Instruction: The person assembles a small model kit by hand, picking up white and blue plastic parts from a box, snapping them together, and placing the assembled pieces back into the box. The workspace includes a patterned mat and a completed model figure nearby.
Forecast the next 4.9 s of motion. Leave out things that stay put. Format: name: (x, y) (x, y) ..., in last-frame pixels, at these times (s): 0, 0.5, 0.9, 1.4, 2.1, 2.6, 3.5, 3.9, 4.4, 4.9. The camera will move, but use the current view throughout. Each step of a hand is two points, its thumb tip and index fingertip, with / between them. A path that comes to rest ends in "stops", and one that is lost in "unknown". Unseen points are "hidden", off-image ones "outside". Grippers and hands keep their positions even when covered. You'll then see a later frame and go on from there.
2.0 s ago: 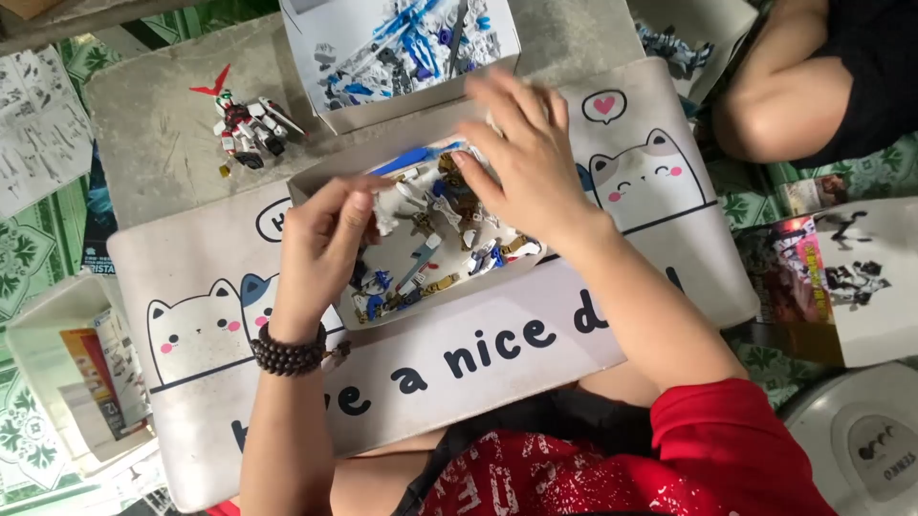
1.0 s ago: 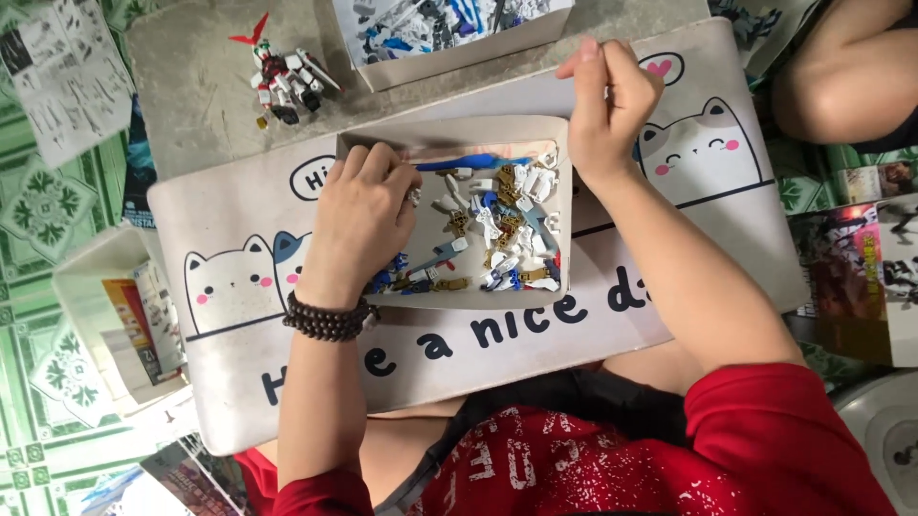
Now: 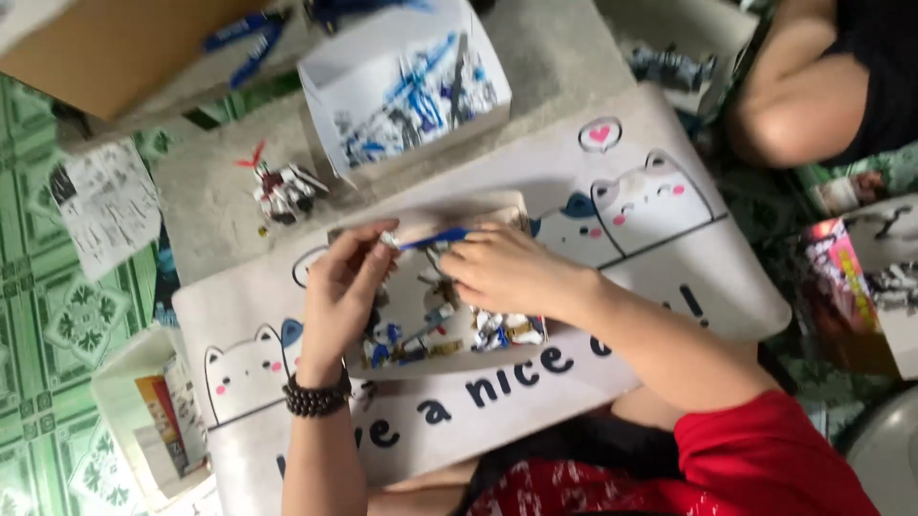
small white plastic armor piece: (389, 239) (414, 251) (396, 245) (399, 248) (416, 250) (405, 246) (395, 240) (402, 245) (415, 251) (420, 262)
small white plastic part with blue accent: hidden (438, 239) (444, 233) (428, 248) (430, 232) (434, 228) (429, 241) (428, 247) (427, 248) (428, 259)
left hand: (385, 247)/(392, 225) (409, 263)/(408, 244) (400, 253)/(409, 227) (396, 258)/(387, 242) (415, 258)/(413, 240) (404, 254)/(406, 234) (396, 254)/(394, 228) (399, 262)/(397, 237) (418, 269)/(413, 247) (425, 276)/(418, 254)
right hand: (454, 285)/(448, 274) (436, 249)/(426, 225) (436, 243)/(427, 220) (428, 268)/(416, 240) (432, 246)/(422, 222) (431, 246)/(415, 219) (429, 252)/(414, 227) (427, 261)/(422, 235) (425, 265)/(422, 240) (424, 267)/(422, 246)

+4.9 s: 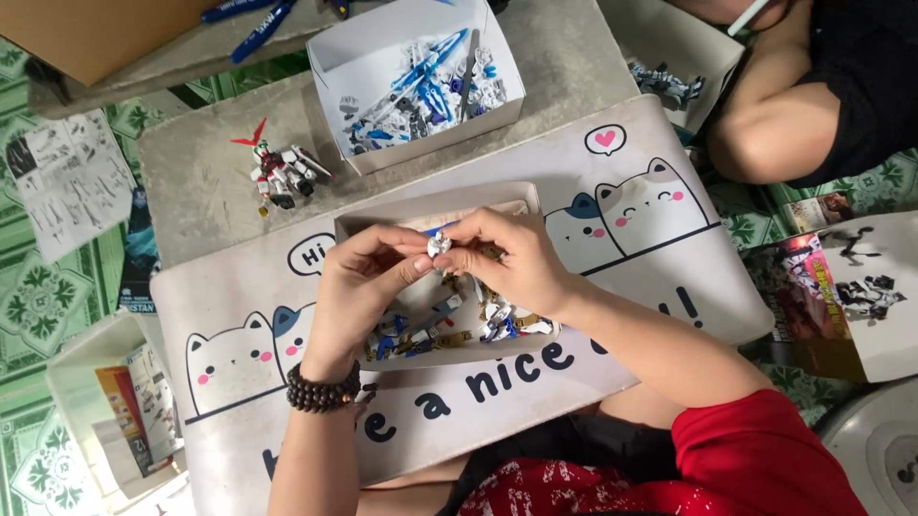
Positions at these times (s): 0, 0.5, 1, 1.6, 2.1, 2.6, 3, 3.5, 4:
small white plastic armor piece: (435, 247) (436, 253) (438, 268) (441, 279) (429, 248) (435, 234) (441, 238) (433, 236) (440, 239)
small white plastic part with blue accent: (443, 244) (444, 252) (445, 266) (448, 279) (436, 244) (442, 231) (452, 228) stops
left hand: (439, 261)/(432, 238) (442, 264)/(437, 244) (435, 273)/(441, 255) (439, 280)/(445, 264) (427, 263)/(423, 240) (435, 252)/(435, 226) (443, 258)/(435, 219) (428, 246)/(423, 225) (448, 255)/(439, 220)
right hand: (439, 251)/(439, 230) (440, 262)/(441, 240) (440, 279)/(447, 275) (450, 287)/(450, 294) (438, 261)/(424, 230) (448, 244)/(447, 221) (456, 238)/(451, 205) (448, 248)/(437, 204) (449, 240)/(437, 211)

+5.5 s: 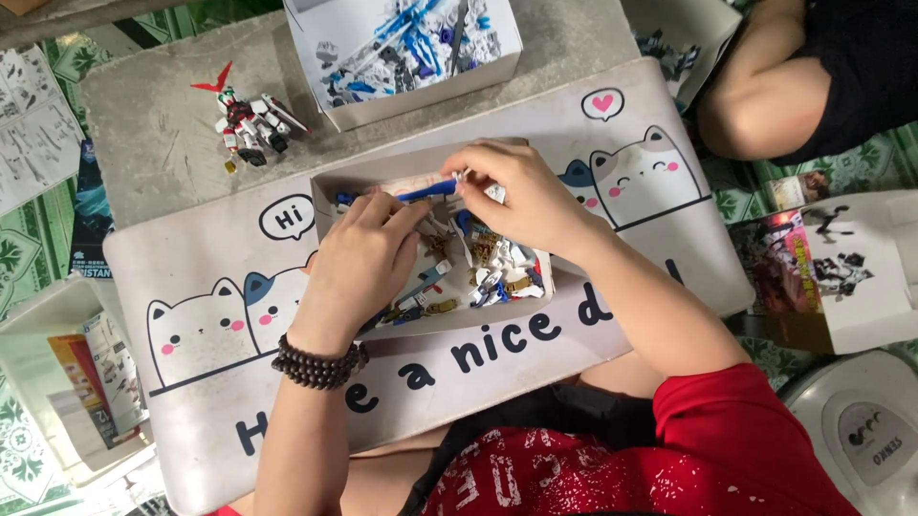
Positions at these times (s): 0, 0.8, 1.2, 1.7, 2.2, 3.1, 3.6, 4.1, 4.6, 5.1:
small white plastic part with blue accent: (459, 178) hidden hidden (448, 175) (441, 196) (439, 203) (446, 191) (437, 195) (436, 201) (431, 212)
slim white plastic piece: hidden hidden hidden (407, 202) (413, 184) (425, 209) hidden hidden hidden hidden
left hand: (412, 234)/(425, 210) (401, 236)/(404, 226) (398, 212)/(402, 206) (405, 206)/(404, 193) (430, 207)/(418, 192) (431, 236)/(433, 185) (418, 235)/(404, 191) (411, 241)/(413, 225) (410, 254)/(395, 231) (420, 209)/(407, 191)
right hand: (463, 185)/(439, 168) (456, 190)/(438, 189) (462, 191)/(441, 185) (451, 191)/(430, 171) (439, 203)/(419, 175) (444, 211)/(441, 199) (447, 195)/(437, 186) (443, 196)/(429, 186) (438, 199)/(427, 184) (433, 212)/(421, 198)

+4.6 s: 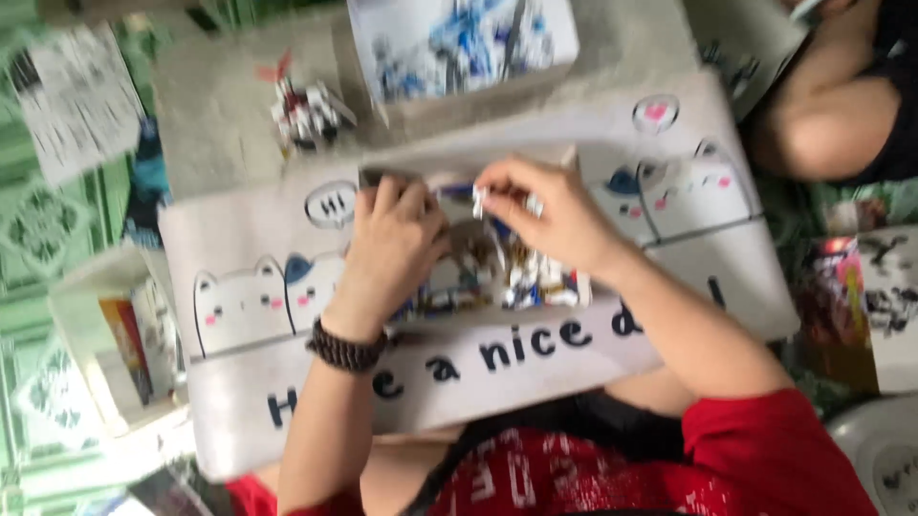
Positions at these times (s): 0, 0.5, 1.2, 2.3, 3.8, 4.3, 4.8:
small white plastic connector piece: hidden (448, 198) (472, 194) (472, 195) (475, 201) (476, 211) (474, 212)
left hand: (445, 250)/(433, 226) (463, 208)/(452, 188) (460, 221)/(474, 176) (483, 223)/(471, 170) (485, 222)/(473, 173) (484, 219)/(484, 186) (481, 220)/(471, 189)
right hand: (481, 199)/(471, 183) (476, 211)/(465, 196) (487, 191)/(475, 177) (490, 207)/(481, 175) (492, 209)/(491, 181) (494, 214)/(491, 188) (490, 220)/(487, 191)

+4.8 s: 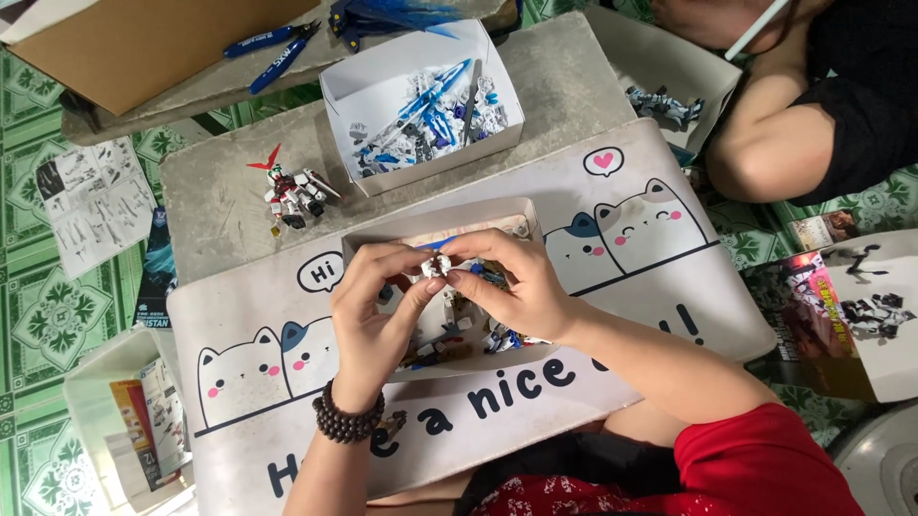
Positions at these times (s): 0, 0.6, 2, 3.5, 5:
small white plastic connector piece: (432, 268) (429, 267) (437, 254) (444, 252) (438, 266)
right hand: (449, 274)/(442, 248) (454, 266)/(442, 239) (446, 263)/(438, 242) (453, 253)/(449, 236) (455, 265)/(448, 252)

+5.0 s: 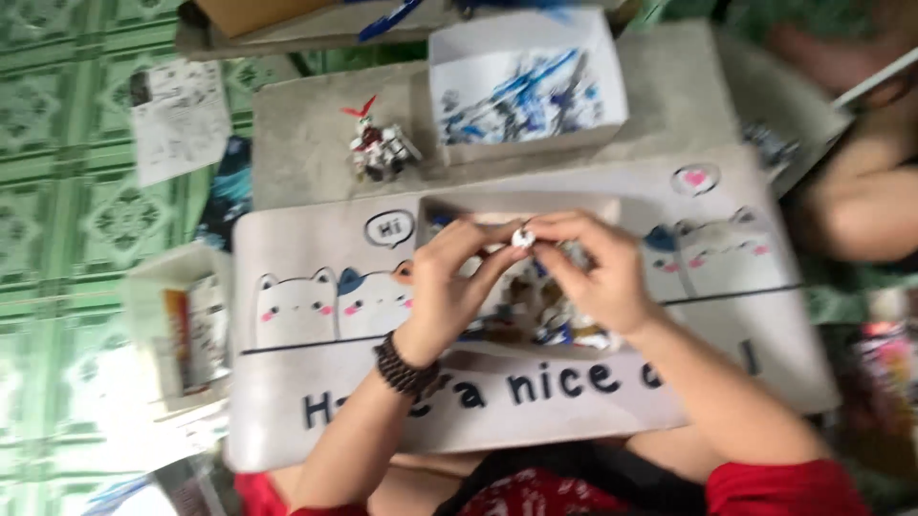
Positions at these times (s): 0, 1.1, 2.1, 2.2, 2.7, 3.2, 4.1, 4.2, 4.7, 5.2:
small white plastic part with blue accent: (525, 238) (529, 255) (533, 249) (529, 249) (532, 246) (535, 259) (541, 245) (536, 246) (526, 261) (529, 275)
small white plastic connector piece: (519, 239) (523, 255) (518, 254) (515, 253) (522, 250) (526, 261) (529, 259) (527, 261) (525, 275) (531, 290)
left hand: (530, 253)/(519, 225) (527, 261)/(530, 242) (521, 260)/(523, 232) (521, 262)/(520, 234) (527, 260)/(524, 235) (525, 267)/(529, 243) (533, 271)/(535, 233) (533, 277)/(529, 229) (544, 284)/(521, 252) (546, 303)/(520, 273)
right hand: (534, 243)/(531, 228) (543, 245)/(529, 252) (537, 257)/(534, 235) (540, 257)/(532, 230) (535, 252)/(522, 221) (530, 262)/(528, 234) (545, 262)/(556, 243) (536, 261)/(543, 239) (530, 272)/(521, 248) (534, 281)/(527, 260)

